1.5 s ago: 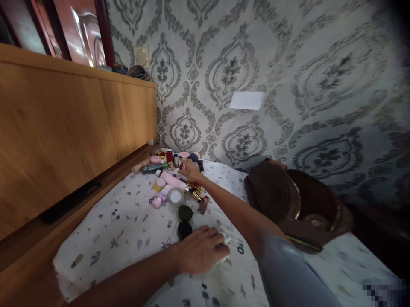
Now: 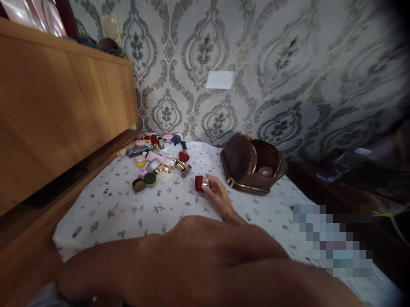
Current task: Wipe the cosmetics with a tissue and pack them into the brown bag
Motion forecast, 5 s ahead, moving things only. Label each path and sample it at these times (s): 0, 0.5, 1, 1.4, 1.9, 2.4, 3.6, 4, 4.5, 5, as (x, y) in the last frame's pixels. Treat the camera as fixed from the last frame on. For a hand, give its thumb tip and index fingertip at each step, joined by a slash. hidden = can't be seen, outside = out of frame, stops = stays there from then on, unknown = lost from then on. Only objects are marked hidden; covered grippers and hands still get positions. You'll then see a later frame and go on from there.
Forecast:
red cosmetic jar with rose-gold lid: (201, 183) (206, 185) (216, 185) (209, 183) (211, 183) (215, 185) (207, 197) (209, 196) (212, 196) (212, 191)
white tissue: hidden (201, 169) (203, 181) (196, 180) (194, 181) (196, 184) (204, 189) (204, 190) (208, 193) (211, 193)
right hand: (203, 185)/(204, 176) (203, 187)/(203, 175) (202, 190)/(204, 178) (198, 192)/(200, 185) (204, 187)/(203, 183) (200, 195)/(206, 176) (195, 212)/(206, 178) (195, 207)/(203, 178) (196, 201)/(201, 179) unknown

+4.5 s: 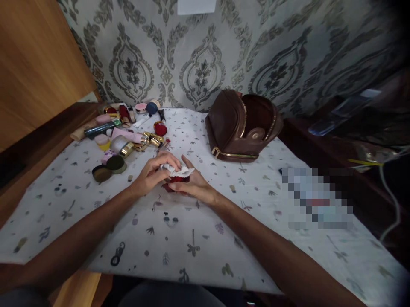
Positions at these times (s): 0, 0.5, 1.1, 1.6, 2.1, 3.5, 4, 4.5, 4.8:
white tissue: (181, 171) (182, 173) (179, 163) (174, 165) (177, 171) (175, 172) (173, 176) (184, 182) (172, 178)
left hand: (174, 170)/(177, 174) (179, 170)/(168, 178) (170, 168)/(165, 175) (168, 161)/(170, 161) (178, 170)/(180, 172) (176, 172)/(180, 170) (172, 173)/(179, 175) (180, 179)/(190, 180) (169, 174)/(175, 179)

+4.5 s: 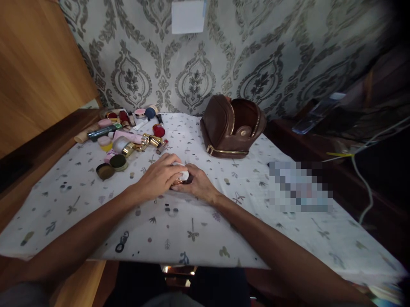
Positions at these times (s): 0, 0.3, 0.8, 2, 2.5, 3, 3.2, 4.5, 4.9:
red cosmetic jar with rose-gold lid: (181, 178) (177, 177) (181, 177) (181, 183) (183, 186) stops
white tissue: (183, 174) (172, 171) (173, 181) (173, 175) (176, 175) (178, 178) (178, 178) (173, 176) (176, 179)
left hand: (179, 171)/(188, 172) (169, 167)/(175, 171) (171, 178)/(168, 182) (170, 174)/(177, 173) (172, 174)/(180, 172) (176, 177)/(182, 175) (179, 178)/(181, 177) (175, 176)/(178, 176) (177, 179)/(181, 178)
right hand: (170, 186)/(177, 178) (171, 187)/(172, 173) (171, 186)/(170, 166) (184, 192)/(183, 172) (187, 194)/(182, 176) (187, 193)/(183, 176) (185, 197)/(183, 176) (187, 192)/(185, 175) (187, 191)/(185, 175)

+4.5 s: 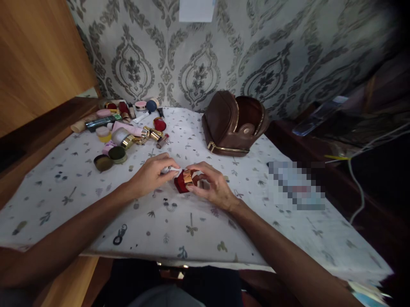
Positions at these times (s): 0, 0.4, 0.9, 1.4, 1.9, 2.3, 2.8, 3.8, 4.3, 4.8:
red cosmetic jar with rose-gold lid: (185, 181) (185, 180) (187, 177) (189, 174) (187, 174) (188, 174) (186, 175) (188, 174) (189, 171) (186, 171)
white tissue: (174, 171) (177, 173) (180, 173) (178, 169) (176, 168) (176, 168) (177, 169) (182, 170) (178, 168) (175, 168)
left hand: (176, 170)/(179, 171) (178, 173)/(182, 173) (180, 175)/(184, 176) (179, 172)/(183, 171) (176, 168)/(180, 168) (176, 168)/(181, 168) (177, 169)/(183, 169) (181, 175)/(187, 177) (178, 170)/(182, 170) (177, 168)/(178, 168)
right hand: (187, 186)/(186, 170) (187, 186)/(187, 170) (189, 180)/(189, 168) (194, 179)/(188, 160) (191, 179)/(188, 162) (191, 182)/(187, 159) (190, 184)/(185, 162) (192, 181)/(187, 162) (193, 177)/(191, 160) (192, 181)/(189, 158)

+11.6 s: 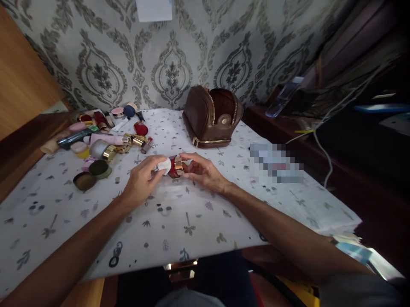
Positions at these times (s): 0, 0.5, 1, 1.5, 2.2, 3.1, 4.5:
left hand: (164, 168)/(168, 161) (165, 168)/(170, 164) (167, 170)/(173, 168) (170, 173)/(174, 171) (164, 170)/(170, 166) (165, 171)/(173, 166) (164, 169)/(169, 166)

